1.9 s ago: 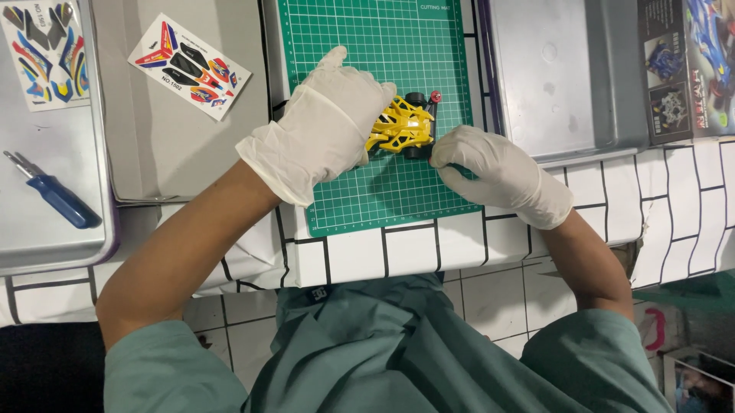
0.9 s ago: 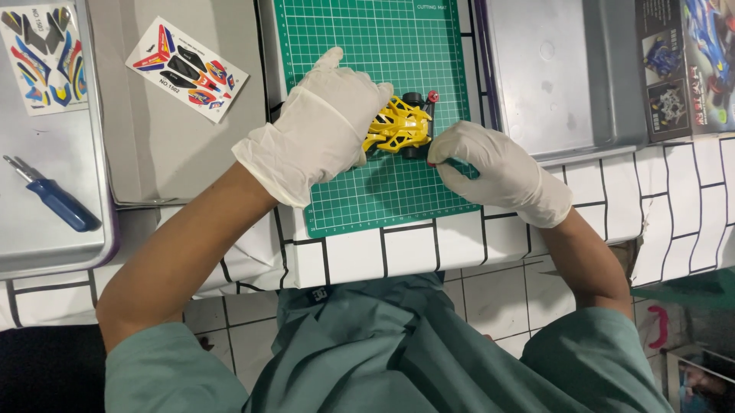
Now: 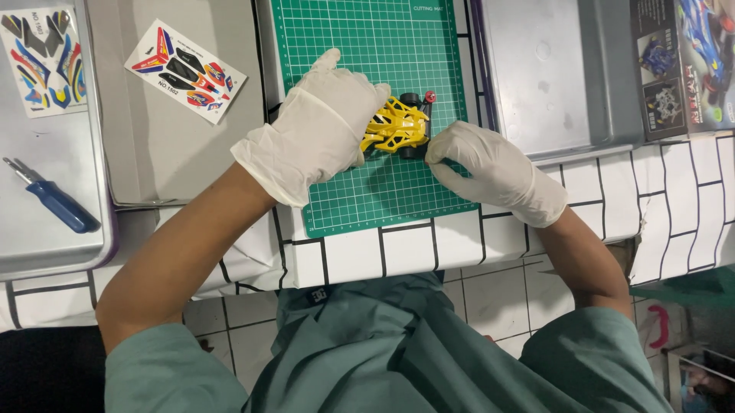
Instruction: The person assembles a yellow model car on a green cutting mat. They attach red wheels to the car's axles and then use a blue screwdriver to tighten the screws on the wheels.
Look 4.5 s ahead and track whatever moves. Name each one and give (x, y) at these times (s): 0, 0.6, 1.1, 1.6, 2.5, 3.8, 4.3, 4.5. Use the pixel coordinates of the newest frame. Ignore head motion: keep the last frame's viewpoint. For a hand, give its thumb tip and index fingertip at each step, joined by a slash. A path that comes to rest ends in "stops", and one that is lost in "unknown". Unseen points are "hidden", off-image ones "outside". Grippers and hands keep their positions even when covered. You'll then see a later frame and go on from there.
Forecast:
yellow model car: (374, 125) (374, 125) (374, 124) (390, 131) (408, 146) (385, 165) stops
left hand: (356, 164)/(373, 106) (360, 169)/(377, 99) (360, 162)/(381, 89) (371, 115)/(391, 109) (423, 176)/(390, 104) (381, 206)/(398, 126) stops
right hand: (436, 160)/(436, 162) (440, 158)/(436, 164) (448, 159)/(445, 146) outside (546, 7)/(526, 6) (539, 48)/(524, 29) (545, 43)/(524, 37) (541, 39)/(526, 32)

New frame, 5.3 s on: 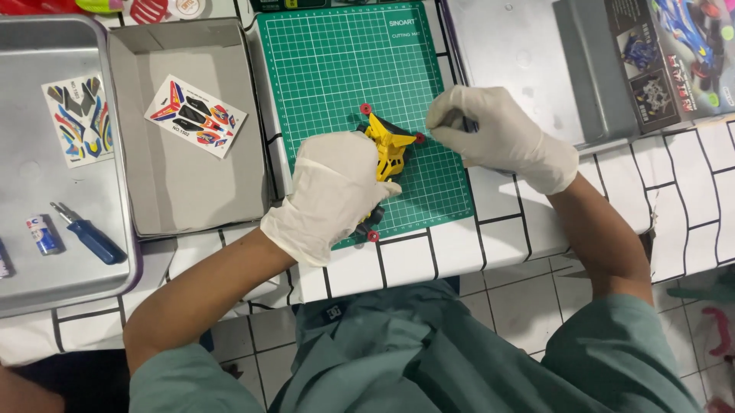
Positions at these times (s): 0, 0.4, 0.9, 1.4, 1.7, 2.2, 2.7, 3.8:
right hand: (438, 133)/(431, 120) (426, 136)/(420, 127) (426, 140)/(423, 133) (425, 143)/(423, 137) (425, 141)/(423, 138) (424, 142)/(421, 137) (423, 142)/(420, 137) (428, 138)/(422, 136)

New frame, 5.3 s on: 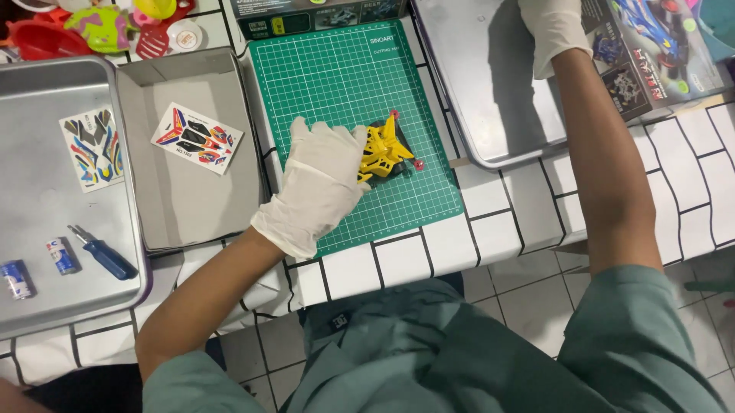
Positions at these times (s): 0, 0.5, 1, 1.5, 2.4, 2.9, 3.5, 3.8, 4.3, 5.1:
left hand: (362, 192)/(356, 135) (342, 189)/(363, 137) (349, 188)/(363, 136) (351, 190)/(363, 134) (351, 190)/(364, 133) (345, 185)/(365, 133) (341, 175)/(363, 133) (342, 174)/(363, 132) (343, 172)/(362, 133) (342, 180)/(362, 132)

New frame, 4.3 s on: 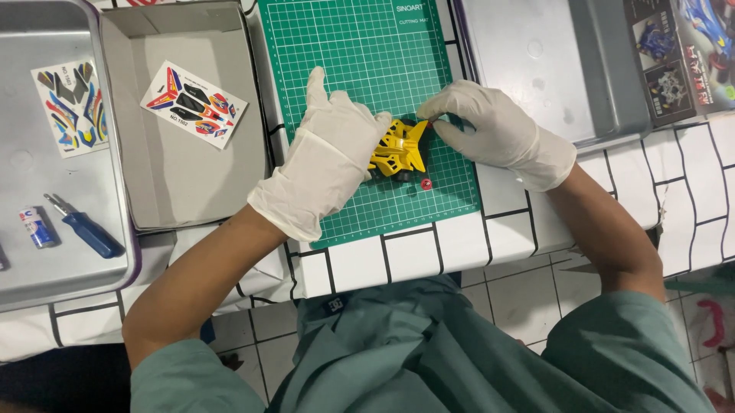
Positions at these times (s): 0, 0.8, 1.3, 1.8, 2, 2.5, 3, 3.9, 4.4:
yellow model car: (380, 149) (379, 148) (378, 148) (378, 147) (373, 148) (390, 114) stops
blue screwdriver: (84, 227) (84, 227) (84, 227) (84, 227) (84, 227) (84, 227) (84, 227) (346, 107) (464, 123)
left hand: (355, 156)/(380, 114) (354, 164)/(380, 113) (352, 159)/(379, 113) (357, 170)/(382, 112) (366, 185)/(378, 110) (411, 129)/(360, 100) (289, 112)/(263, 131) (351, 105)/(349, 108) (465, 109)/(461, 117)
right hand: (437, 119)/(426, 113) (437, 116)/(424, 112) (438, 118)/(426, 111) (439, 117)/(426, 112) (443, 108)/(435, 91) (527, 29)/(524, 11) (510, 68)/(510, 51) (511, 58)/(517, 32) (466, 120)/(457, 106)

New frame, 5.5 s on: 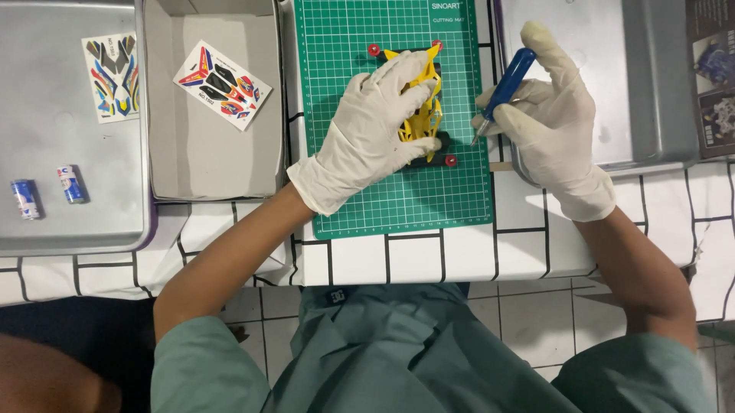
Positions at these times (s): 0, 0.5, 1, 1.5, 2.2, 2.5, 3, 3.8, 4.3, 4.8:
blue screwdriver: (504, 92) (494, 132) (490, 124) (488, 125) (481, 133) (477, 134) (478, 135) (417, 141) (415, 150) (409, 160)
left hand: (435, 142)/(431, 75) (405, 114)/(380, 94) (405, 109)/(375, 130) (404, 109)/(376, 128) (404, 110)/(373, 129) (405, 112)/(381, 126) (404, 112)/(382, 126) (414, 120)/(384, 137) stops
right hand: (495, 107)/(530, 34) (486, 144)/(513, 106) (484, 140)/(506, 100) (481, 138)/(500, 97) (489, 135)/(492, 94) (477, 135)/(485, 97) (479, 134)/(482, 96) (423, 146)/(452, 88) (420, 152)/(443, 105) (405, 159)/(409, 127)

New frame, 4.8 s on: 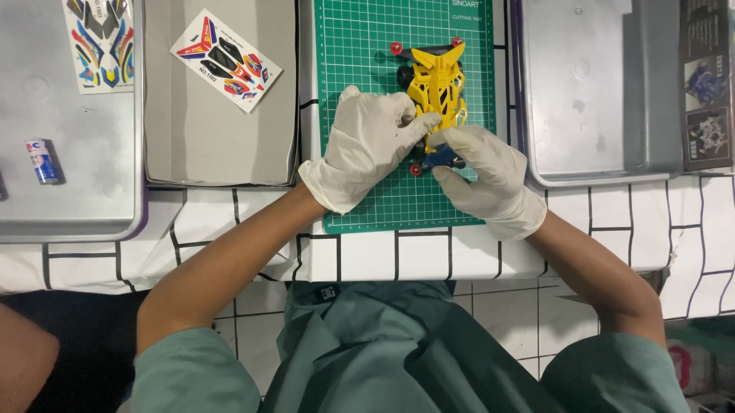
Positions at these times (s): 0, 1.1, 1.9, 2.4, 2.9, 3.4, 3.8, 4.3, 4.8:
yellow model car: (438, 102) (443, 142) (444, 142) (444, 144) stops
blue screwdriver: (441, 158) (532, 34) (513, 44) (510, 43) (516, 39) (419, 34) (424, 34) stops
left hand: (440, 118)/(408, 135) (437, 152)/(397, 166) (437, 157)/(402, 166) (438, 157)/(403, 166) (439, 157)/(403, 165) (440, 153)/(398, 159) stops
right hand: (433, 157)/(447, 125) (538, 42)/outside (517, 49)/(527, 3) (500, 47)/outside (510, 42)/outside (428, 36)/outside (435, 32)/outside (432, 35)/outside (432, 38)/outside

